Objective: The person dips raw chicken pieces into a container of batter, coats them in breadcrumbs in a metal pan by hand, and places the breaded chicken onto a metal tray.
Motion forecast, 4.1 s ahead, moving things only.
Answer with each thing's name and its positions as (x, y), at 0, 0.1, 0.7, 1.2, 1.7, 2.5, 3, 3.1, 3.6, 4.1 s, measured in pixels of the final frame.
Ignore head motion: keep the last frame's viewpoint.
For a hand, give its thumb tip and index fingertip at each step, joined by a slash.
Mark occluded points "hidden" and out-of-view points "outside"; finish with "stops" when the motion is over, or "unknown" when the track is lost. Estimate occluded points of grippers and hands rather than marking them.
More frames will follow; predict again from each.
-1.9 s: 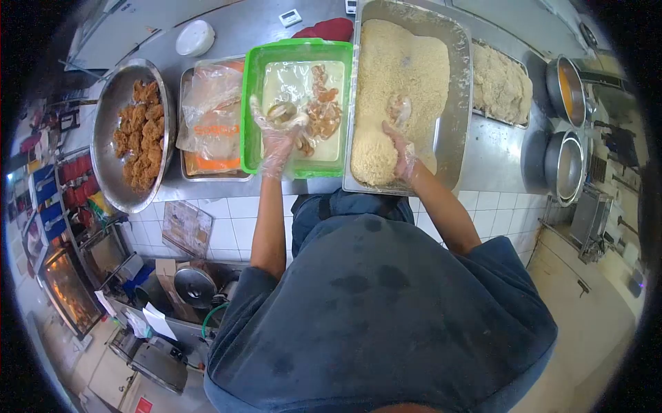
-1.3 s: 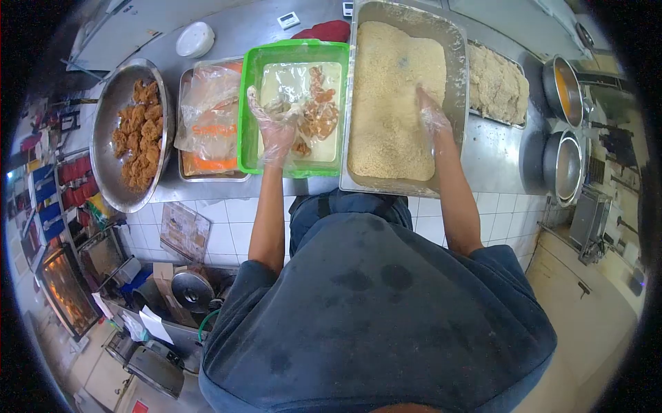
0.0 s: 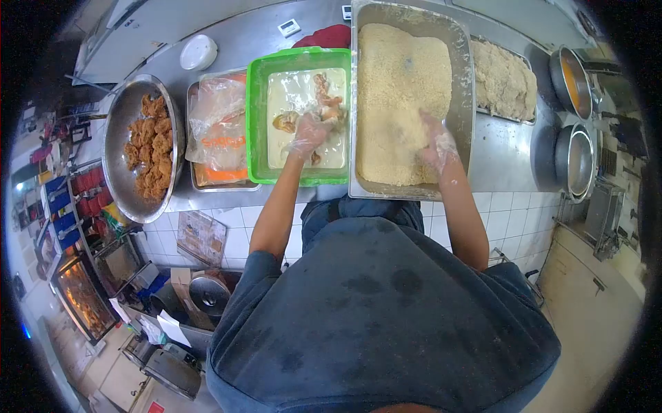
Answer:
raw chicken piece: hidden hidden (307, 106) (295, 93) (283, 97) (271, 97) (283, 94) (281, 95) stops
left hand: (337, 118)/(338, 107) (327, 112)/(328, 104) (324, 110)/(323, 102) (302, 89)/(299, 86) (294, 103)/(287, 89) (265, 105)/(265, 98) (269, 106)/(274, 94) (270, 103)/(275, 92) (277, 99)/(278, 87) (269, 105)/(274, 90)
right hand: (421, 111)/(406, 111) (431, 105)/(419, 106) (400, 149)/(416, 146) (370, 134)/(367, 145) (409, 138)/(409, 135) (385, 110)/(394, 94) (388, 98)/(400, 79) (388, 100)/(399, 82) (386, 118)/(398, 95) (393, 113)/(403, 92)

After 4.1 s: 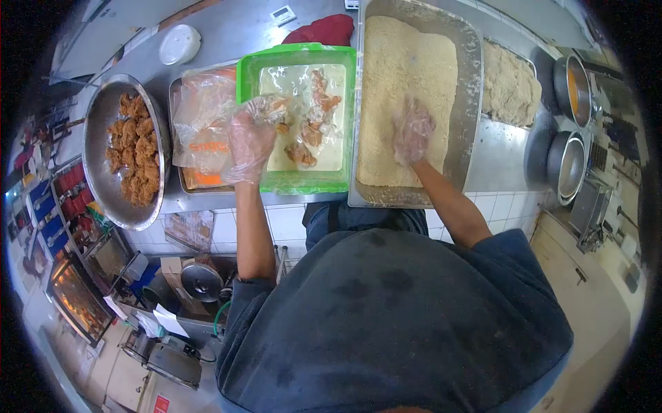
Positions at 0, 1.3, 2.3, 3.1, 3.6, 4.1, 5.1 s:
raw chicken piece: hidden (430, 131) (555, 116) hidden hidden hidden hidden
raw chicken piece: (274, 106) (275, 117) (296, 134) (332, 133) (409, 88) (397, 110) (397, 110)
left hand: (266, 118)/(272, 100) (274, 139)/(271, 126) (310, 145)/(297, 130) (348, 145)/(333, 130) (446, 105)/(444, 92) (394, 159)/(387, 142) (332, 110)/(320, 94)
right hand: (395, 117)/(407, 96) (435, 142)/(438, 122) (549, 123)/(551, 105) (527, 72)/(527, 62) (530, 127)/(528, 114) (440, 142)/(443, 129) (416, 129)/(393, 125)

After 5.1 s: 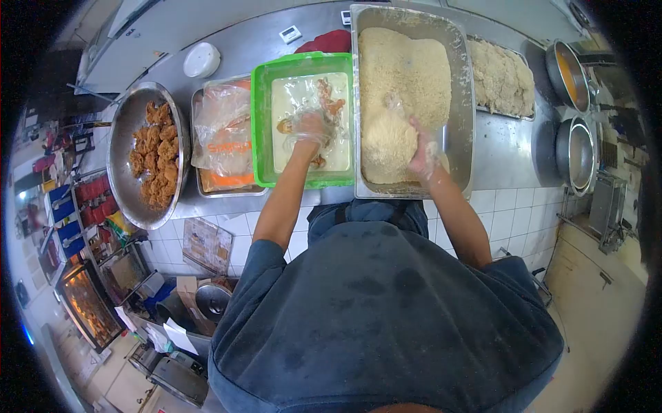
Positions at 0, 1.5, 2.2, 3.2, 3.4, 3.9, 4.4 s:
raw chicken piece: (394, 103) hidden hidden hidden hidden hidden (411, 127)
raw chicken piece: (317, 128) (309, 127) (301, 120) (298, 119) (297, 122) (291, 126) (298, 121)
left hand: (336, 111)/(325, 99) (310, 125)/(304, 125) (298, 125)/(292, 119) (286, 127)/(289, 116) (288, 131)/(289, 120) (285, 134)/(287, 125) (297, 124)/(293, 120)
right hand: (412, 117)/(391, 117) (416, 107)/(409, 103) (393, 103)/(403, 86) (382, 128)/(393, 107) (387, 109)/(403, 91) (395, 118)/(397, 112) (407, 131)/(409, 115)

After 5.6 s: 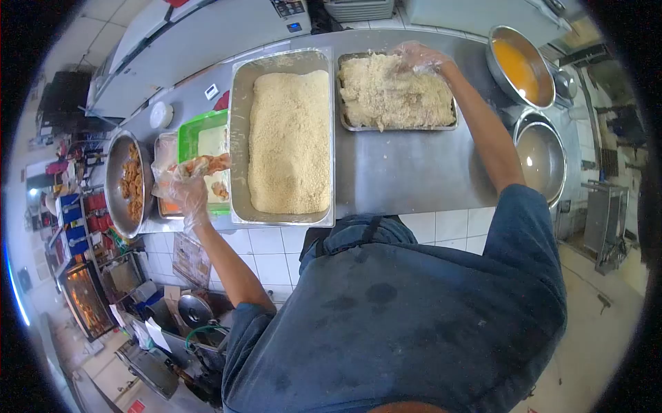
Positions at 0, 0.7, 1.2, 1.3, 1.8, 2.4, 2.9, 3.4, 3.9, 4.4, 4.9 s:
raw chicken piece: (206, 165) (237, 135) (267, 102) (270, 96) (247, 103) (270, 93) (292, 136) (292, 136) (292, 136) hidden hidden
yellowish raw chicken piece: hidden hidden (194, 171) (194, 171) (194, 171) (194, 171) (194, 171) (198, 173) (199, 167) (200, 161) (211, 176)
left hand: (201, 164)/(195, 163) (230, 134)/(229, 136) (247, 113)/(245, 110) (248, 113)/(248, 104) (224, 116)/(221, 114) (247, 104)/(247, 102) (221, 169)/(216, 155) (206, 172)/(204, 168) (214, 172)/(212, 171) (204, 162)/(202, 161) (213, 178)/(212, 175)
right hand: (397, 73)/(391, 50) (356, 59)/(353, 47) (294, 180)/(304, 170) (306, 192)/(317, 183) (243, 216)/(256, 211) (274, 183)/(281, 168) (262, 146)/(269, 131) (276, 155)/(279, 141) (280, 191)/(274, 166) (287, 181)/(296, 190) (250, 168)/(249, 178)

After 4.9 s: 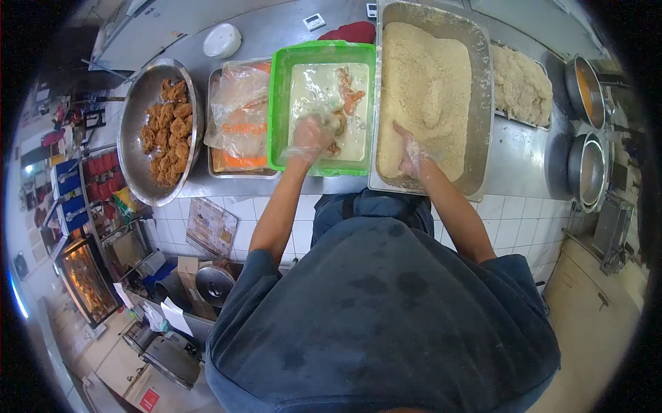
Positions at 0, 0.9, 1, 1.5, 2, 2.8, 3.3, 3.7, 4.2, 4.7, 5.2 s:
raw chicken piece: hidden hidden hidden hidden hidden hidden hidden hidden hidden (425, 107) (450, 101)
yellowish raw chicken piece: (333, 122) (323, 95) (328, 105) (317, 126) (323, 124) (316, 118) (318, 119) (312, 123) (314, 125) (312, 124) (319, 126)
left hand: (338, 125)/(330, 121) (325, 97)/(318, 97) (331, 117)/(323, 116) (317, 130)/(309, 124) (324, 125)/(321, 119) (319, 115)/(315, 110) (318, 115)/(315, 107) (311, 116)/(307, 110) (313, 120)/(310, 113) (316, 125)/(310, 120) (320, 126)/(317, 116)
right hand: (394, 122)/(380, 133) (387, 77)/(398, 63) (382, 85)/(388, 77) (391, 156)/(383, 143) (438, 129)/(438, 128) (425, 79)/(439, 67) (419, 73)/(431, 60) (414, 98)/(431, 83) (422, 93)/(424, 90) (420, 118)/(424, 102) (461, 107)/(459, 89)

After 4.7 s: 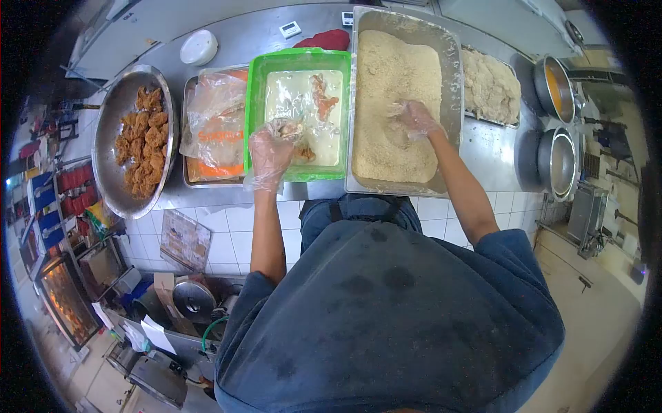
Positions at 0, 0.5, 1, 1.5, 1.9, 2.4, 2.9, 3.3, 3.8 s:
raw chicken piece: (397, 112) (423, 104) (490, 95) (481, 62) hidden hidden hidden hidden hidden
yellowish raw chicken piece: (289, 130) (293, 131) (287, 132) (304, 140) (318, 123) (381, 86) (391, 89) stops
left hand: (294, 130)/(288, 126) (299, 131)/(296, 121) (317, 127)/(300, 124) (328, 137)/(319, 132) (371, 117)/(357, 108) (418, 71)/(411, 62) (400, 134)/(395, 127) (324, 115)/(303, 112) (325, 106)/(324, 104)
right hand: (392, 122)/(395, 106) (433, 109)/(432, 93) (490, 99)/(487, 83) (482, 56)/(476, 48) (483, 50)/(483, 40) (453, 123)/(449, 113) (434, 129)/(437, 120) (407, 147)/(416, 137) (378, 128)/(369, 133)

